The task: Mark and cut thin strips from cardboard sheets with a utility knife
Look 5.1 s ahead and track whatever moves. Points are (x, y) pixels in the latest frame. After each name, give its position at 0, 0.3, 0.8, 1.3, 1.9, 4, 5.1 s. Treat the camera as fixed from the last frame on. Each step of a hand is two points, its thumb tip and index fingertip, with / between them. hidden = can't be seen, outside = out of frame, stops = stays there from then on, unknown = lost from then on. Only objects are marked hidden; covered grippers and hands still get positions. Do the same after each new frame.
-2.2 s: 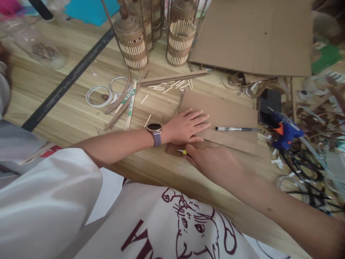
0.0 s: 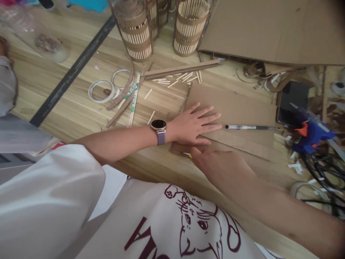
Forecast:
yellow and black utility knife: (191, 155) (195, 158) (204, 161) (246, 168) (190, 154) hidden (223, 188)
rectangular cardboard sheet: (216, 147) (217, 149) (218, 150) (217, 154) (214, 146) (218, 153) (218, 144)
left hand: (209, 143)/(221, 126) (208, 142)/(220, 126) (209, 143)/(221, 128) (209, 142)/(221, 128) (209, 142)/(222, 128) (209, 140)/(219, 127) (181, 144)/(178, 132)
right hand: (216, 160)/(203, 159) (223, 163)/(206, 162) (231, 165)/(214, 162) (239, 167)/(237, 163) (194, 154)/(198, 155) unknown

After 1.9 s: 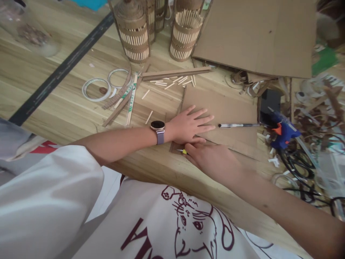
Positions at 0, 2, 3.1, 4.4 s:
yellow and black utility knife: (186, 153) hidden (217, 184) (217, 184)
rectangular cardboard sheet: (208, 145) (211, 151) (211, 142) (212, 141)
left hand: (204, 141)/(214, 128) (203, 139)/(212, 127) (179, 142)/(175, 132) (169, 140)/(177, 130)

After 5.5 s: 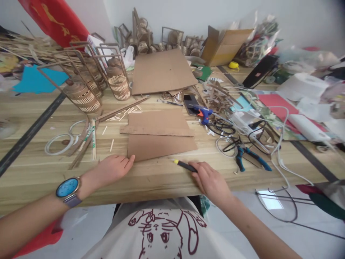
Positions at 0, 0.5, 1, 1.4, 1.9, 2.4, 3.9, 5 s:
yellow and black utility knife: (188, 167) (215, 184) (231, 181) (221, 167) (219, 167) (215, 163) (211, 166) (214, 158)
rectangular cardboard sheet: (159, 146) (157, 146) (159, 145) (162, 148) (162, 149) (164, 149) (167, 148) (170, 147)
left hand: (119, 161)/(132, 159) (118, 162)/(131, 159) (140, 156)/(131, 162) (195, 139)/(196, 139) (195, 141)/(194, 142) (195, 142)/(192, 143) (150, 160)/(166, 152) (164, 154)/(177, 149)
right hand: (192, 171)/(187, 164) (219, 186)/(210, 189) (238, 173)/(229, 190) (221, 176)/(221, 165) (223, 174)/(218, 160) (224, 170)/(218, 158) (217, 172)/(212, 161) (220, 165)/(215, 155)

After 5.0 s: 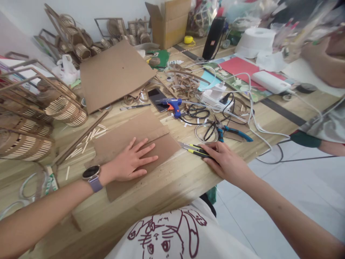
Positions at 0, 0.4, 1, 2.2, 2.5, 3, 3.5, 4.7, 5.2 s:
yellow and black utility knife: (198, 150) (198, 150) (198, 154) (176, 174) (167, 180) (158, 190) (155, 191) (149, 198) (147, 194)
left hand: (146, 170)/(158, 158) (148, 170)/(158, 153) (148, 170)/(156, 149) (148, 159)/(156, 145) (147, 157)/(155, 146) (150, 157)/(156, 145) (150, 158)/(157, 144) (148, 154)/(156, 143) (148, 155)/(157, 144)
right hand: (205, 157)/(199, 147) (206, 156)/(200, 146) (205, 158)/(198, 149) (180, 181)/(174, 167) (172, 189)/(167, 174) (163, 199)/(161, 181) (159, 200)/(157, 183) (153, 206)/(149, 190) (152, 202)/(148, 188)

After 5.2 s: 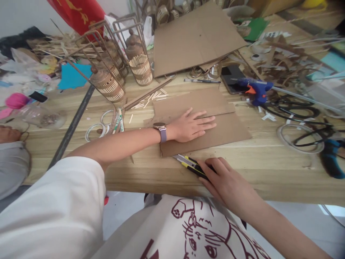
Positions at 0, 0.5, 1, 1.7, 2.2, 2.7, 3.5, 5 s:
yellow and black utility knife: (194, 166) (193, 162) (187, 169) (188, 162) (189, 162) (235, 173) (247, 176) (247, 176)
rectangular cardboard sheet: (208, 135) (206, 136) (206, 137) (207, 135) (207, 134) (206, 132) (197, 124) (190, 129)
right hand: (200, 176)/(196, 162) (203, 168)/(194, 157) (194, 177)/(191, 164) (197, 168)/(190, 158) (200, 167)/(192, 157) (248, 182)/(234, 165) (245, 135)/(241, 125) (221, 143)/(215, 140)

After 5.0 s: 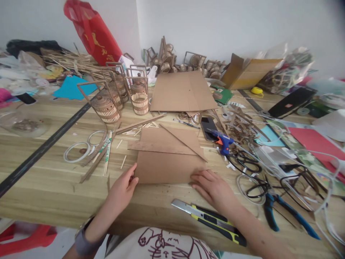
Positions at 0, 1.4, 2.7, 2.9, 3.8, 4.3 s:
yellow and black utility knife: (211, 220) (211, 220) (202, 204) (195, 171) (198, 174) (198, 174)
rectangular cardboard sheet: (170, 168) (176, 173) (177, 167) stops
notched cardboard sheet: (167, 141) (171, 142) (175, 142) stops
thin cardboard strip: (182, 142) (187, 138) (163, 141) (163, 141) (164, 137) (167, 128)
left hand: (136, 175)/(137, 165) (141, 183)/(142, 172) (168, 162)/(170, 165) (170, 162)/(171, 164) (176, 166)/(174, 165) (177, 172)/(174, 169)
right hand: (194, 183)/(190, 179) (198, 147)/(197, 149) (202, 207)/(198, 202) (195, 176)/(196, 173) (179, 182)/(176, 183) (181, 182)/(179, 187)

